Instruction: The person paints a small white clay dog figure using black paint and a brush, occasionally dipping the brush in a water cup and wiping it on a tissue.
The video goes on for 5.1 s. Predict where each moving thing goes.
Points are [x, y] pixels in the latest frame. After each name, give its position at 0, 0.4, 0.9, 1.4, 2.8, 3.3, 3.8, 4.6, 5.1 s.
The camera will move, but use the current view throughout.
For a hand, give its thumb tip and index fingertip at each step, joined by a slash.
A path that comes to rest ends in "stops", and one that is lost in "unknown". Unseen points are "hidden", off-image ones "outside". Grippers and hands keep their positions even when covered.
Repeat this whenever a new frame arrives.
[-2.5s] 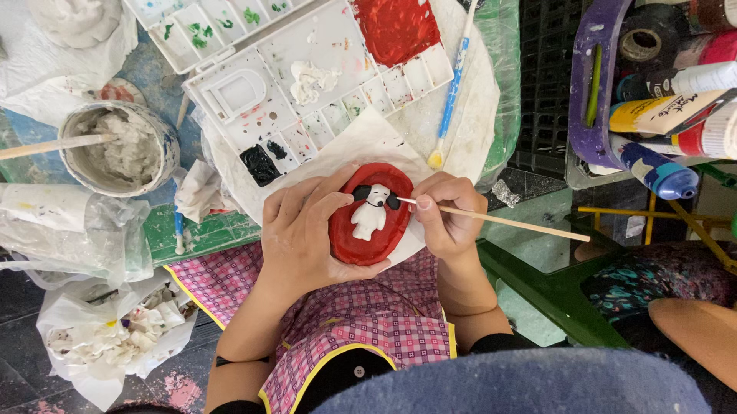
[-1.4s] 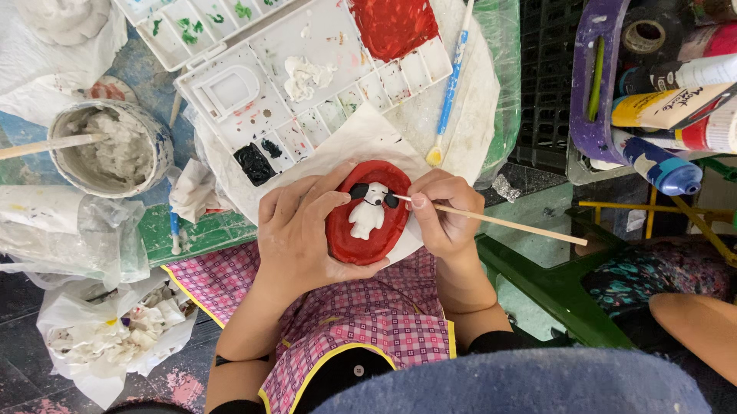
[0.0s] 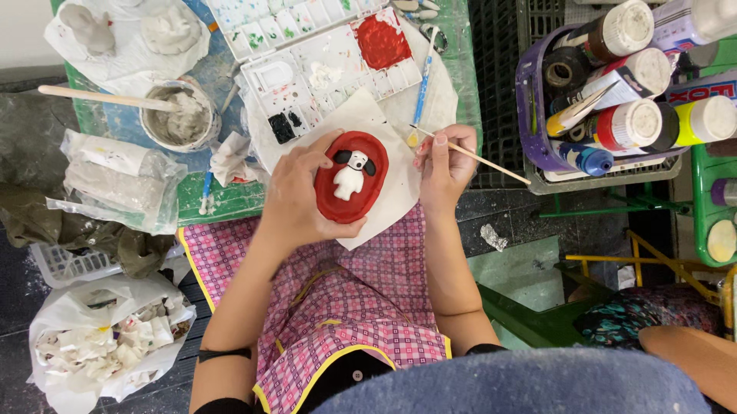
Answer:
red oval clay dish with white dog figure: [350, 177] [362, 184] [380, 190] stops
thin wooden paintbrush: [470, 154] [464, 141] [455, 137] [451, 159] [444, 154] stops
left hand: [361, 215]/[325, 164] [388, 208]/[339, 179] [388, 242]/[357, 154] [394, 231]/[354, 162] stops
right hand: [441, 135]/[442, 137] [426, 133]/[426, 140] [403, 148]/[402, 151] [393, 170]/[398, 176] stops

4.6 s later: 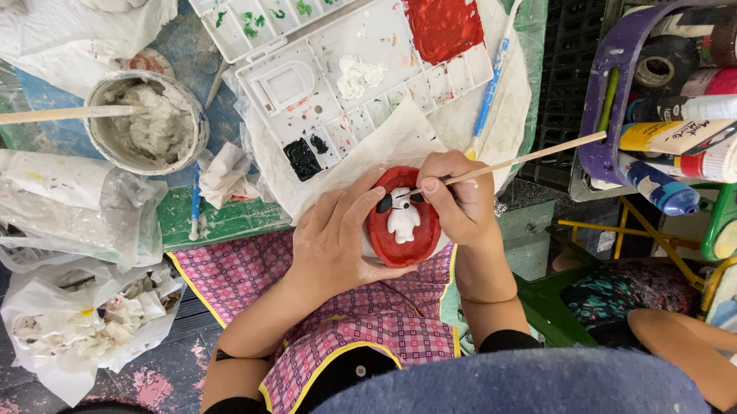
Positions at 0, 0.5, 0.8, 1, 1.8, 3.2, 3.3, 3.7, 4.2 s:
red oval clay dish with white dog figure: [403, 217] [403, 218] [403, 217] [403, 217] [400, 217] [361, 203] [363, 206] [357, 199] [362, 192]
thin wooden paintbrush: [501, 164] [499, 166] [500, 166] [499, 166] [536, 158] [516, 172] [519, 174] [513, 167] [501, 181]
left hand: [415, 257]/[375, 192] [415, 256]/[376, 190] [415, 257]/[374, 190] [415, 256]/[374, 191] [412, 259]/[370, 193] [350, 243]/[293, 223] [336, 246]/[289, 224] [338, 244]/[282, 215] [337, 224]/[283, 202]
right hand: [426, 180]/[427, 184] [424, 179]/[425, 185] [424, 181]/[425, 185] [423, 181]/[425, 185] [467, 169]/[465, 168] [492, 140]/[487, 129] [493, 142]/[487, 132] [481, 148]/[467, 144] [435, 181]/[428, 180]

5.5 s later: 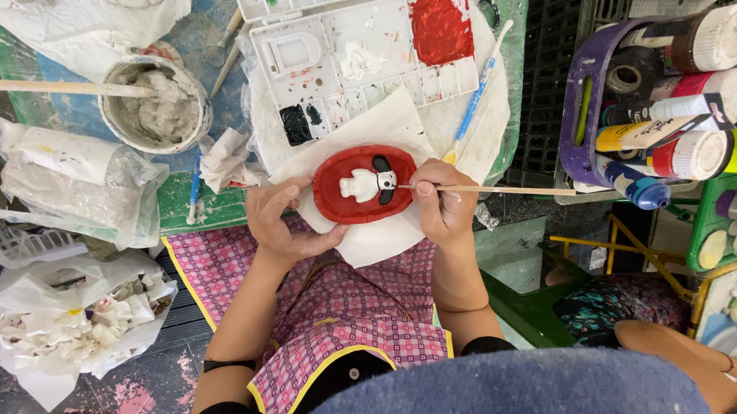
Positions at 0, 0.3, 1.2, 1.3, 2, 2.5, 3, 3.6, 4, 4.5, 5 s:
red oval clay dish with white dog figure: [364, 184] [364, 184] [363, 186] [363, 186] [363, 186] [363, 186] [362, 187] [357, 175] [345, 163] [346, 176] [350, 177]
thin wooden paintbrush: [486, 189] [487, 186] [488, 186] [488, 186] [488, 188] [489, 188] [534, 203] [474, 217] [478, 206] [492, 172] [484, 166]
left hand: [347, 216]/[293, 186] [347, 216]/[293, 187] [347, 216]/[291, 187] [347, 215]/[291, 188] [348, 216]/[291, 188] [349, 217]/[292, 188] [351, 216]/[288, 184] [355, 221]/[316, 198] [355, 227]/[294, 169] [367, 233]/[293, 185] [372, 249]/[313, 170]
right hand: [420, 180]/[415, 181] [425, 179]/[418, 181] [423, 179]/[416, 181] [422, 180]/[416, 182] [421, 178]/[415, 181] [422, 179]/[415, 182] [509, 187]/[495, 180] [465, 159]/[447, 148] [452, 157]/[426, 137] [471, 156]/[468, 151] [476, 151]/[465, 146]

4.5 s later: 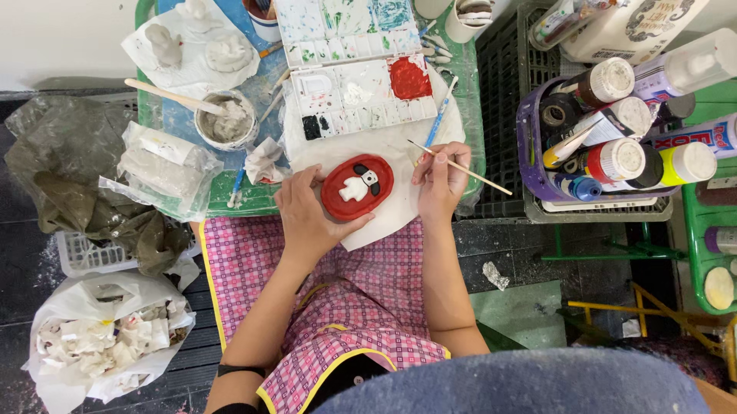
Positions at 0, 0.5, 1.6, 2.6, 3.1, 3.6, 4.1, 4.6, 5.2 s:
thin wooden paintbrush: [459, 167] [453, 164] outside outside outside outside outside [332, 143] [352, 165]
crumpled paint-stained tissue: [265, 162] [265, 162] [265, 162] [265, 162] [265, 162] [264, 155] [263, 168] [279, 193] [297, 212]
left hand: [369, 215]/[318, 168] [372, 226]/[331, 156] [293, 176]/[274, 154] [310, 175]/[295, 154] [295, 179]/[285, 167] [281, 172]/[252, 149] [254, 181]/[241, 166] [263, 190]/[253, 167] [285, 197]/[284, 191]
right hand: [443, 154]/[441, 154] [446, 152]/[439, 150] outside outside outside outside outside [327, 139]/[334, 139] [337, 173]/[343, 169]

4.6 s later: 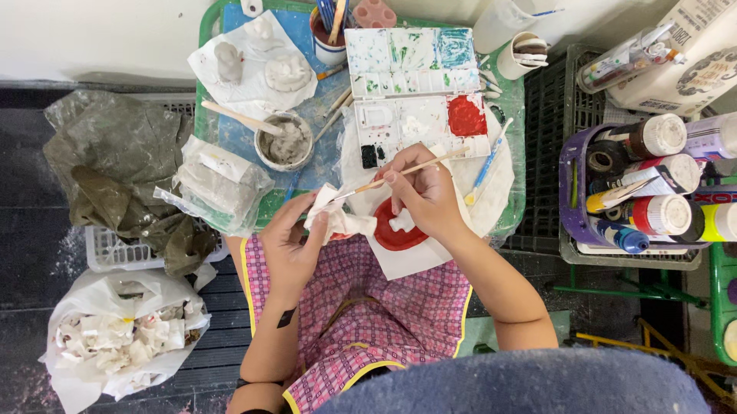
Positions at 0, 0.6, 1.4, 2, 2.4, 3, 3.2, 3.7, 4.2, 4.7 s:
thin wooden paintbrush: [394, 177] [408, 197] [441, 217] [448, 224] [465, 226] [464, 229] [458, 228] [457, 227] [452, 230] [460, 229]
crumpled paint-stained tissue: [336, 219] [347, 236] [373, 251] [370, 243] [324, 244] [307, 181] stops
left hand: [322, 214]/[316, 193] [337, 221]/[336, 214] [370, 234]/[369, 223] [387, 241]/[384, 224] [331, 228]/[329, 229] [341, 198]/[337, 187] [386, 239]/[387, 227] [375, 228]/[370, 221] [387, 235]/[376, 221] [382, 231]/[367, 215]
right hand: [391, 173]/[396, 173] [392, 204]/[398, 201] [432, 217]/[438, 213] [444, 220]/[449, 219] [462, 219]/[464, 220] [462, 227]/[467, 224] [452, 225]/[459, 224] [451, 223]/[457, 221] [446, 227]/[453, 225] [456, 225]/[463, 222]

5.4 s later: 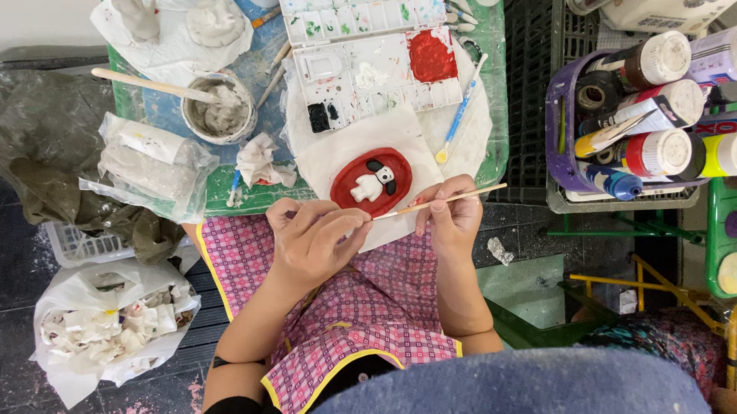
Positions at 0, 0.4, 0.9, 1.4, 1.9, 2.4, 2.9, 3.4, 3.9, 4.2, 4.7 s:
thin wooden paintbrush: [440, 201] [448, 199] [447, 198] [456, 192] [482, 174] [470, 150] [465, 158] [464, 157] [468, 161] [474, 167] [476, 169]
left hand: [367, 218]/[357, 216] [357, 218]/[340, 218] [355, 213]/[339, 210] [342, 213]/[334, 182] [377, 223]/[350, 169] [376, 231]/[344, 179] [376, 233]/[346, 180] [376, 229]/[346, 180] [376, 216]/[358, 178] [399, 193]/[394, 186] [394, 192]/[391, 197]
right hand: [436, 198]/[443, 194] [447, 193]/[451, 192] [448, 192]/[449, 193] [460, 180]/[456, 188] [460, 166]/[459, 169] [440, 156]/[430, 164] [435, 165]/[425, 172] [430, 166]/[424, 173] [436, 173]/[429, 175] [443, 182]/[435, 177] [448, 182]/[438, 176]

